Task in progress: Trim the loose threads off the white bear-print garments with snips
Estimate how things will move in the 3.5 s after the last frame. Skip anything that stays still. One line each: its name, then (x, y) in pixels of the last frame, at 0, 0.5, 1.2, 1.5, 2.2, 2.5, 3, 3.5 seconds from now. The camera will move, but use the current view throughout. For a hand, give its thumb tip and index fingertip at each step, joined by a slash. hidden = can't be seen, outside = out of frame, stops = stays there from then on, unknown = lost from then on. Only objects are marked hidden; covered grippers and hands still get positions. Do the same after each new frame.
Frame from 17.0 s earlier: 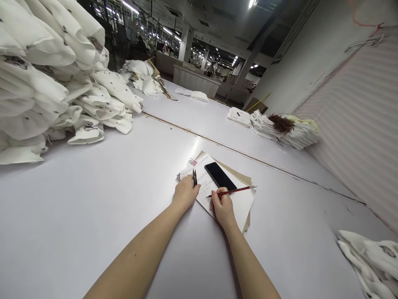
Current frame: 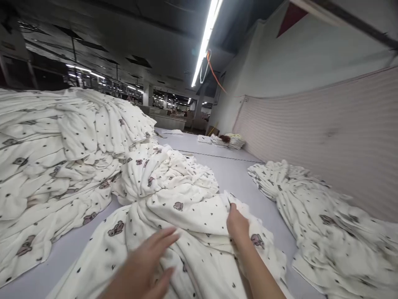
black thread snips: hidden (256, 239) (365, 263) (240, 265) (279, 251) (277, 246) (280, 253) (279, 255)
bundle of white bear-print garments: (171, 220) (185, 231) (206, 250) (184, 240) (210, 218) (217, 213) stops
right hand: (228, 208)/(227, 206) (260, 245)/(251, 239) (354, 263)/(326, 250) (250, 274)/(239, 261) (274, 247)/(268, 238) (271, 242)/(265, 239) (280, 256)/(272, 245) (279, 258)/(271, 248)

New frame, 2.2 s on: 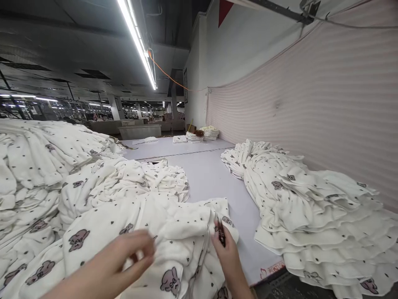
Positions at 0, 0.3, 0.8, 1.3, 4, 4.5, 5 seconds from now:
black thread snips: (221, 233) (216, 230) (214, 238) (212, 240) hidden (220, 225) (207, 245)
bundle of white bear-print garments: (146, 226) (146, 219) (146, 217) (142, 217) (157, 200) (151, 203) (141, 207)
right hand: (214, 232)/(214, 223) (209, 229)/(206, 227) (212, 241)/(208, 232) (210, 243)/(207, 235) unknown

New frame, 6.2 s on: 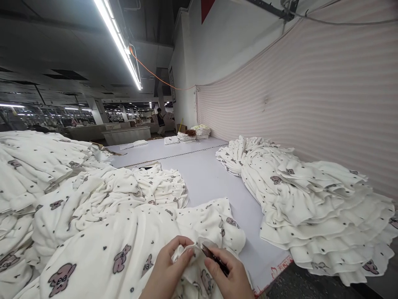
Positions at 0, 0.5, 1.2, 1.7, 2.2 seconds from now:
black thread snips: (215, 258) (214, 262) (223, 247) (226, 227) (219, 256)
bundle of white bear-print garments: (134, 233) (135, 232) (138, 229) (141, 223) (139, 227)
left hand: (194, 245)/(193, 248) (198, 252)/(202, 253) (210, 243)/(211, 237) (189, 236)/(184, 246) (194, 244)/(204, 243)
right hand: (206, 255)/(203, 248) (205, 257)/(201, 253) (215, 242)/(214, 247) (222, 227)/(220, 222) (213, 249)/(211, 245)

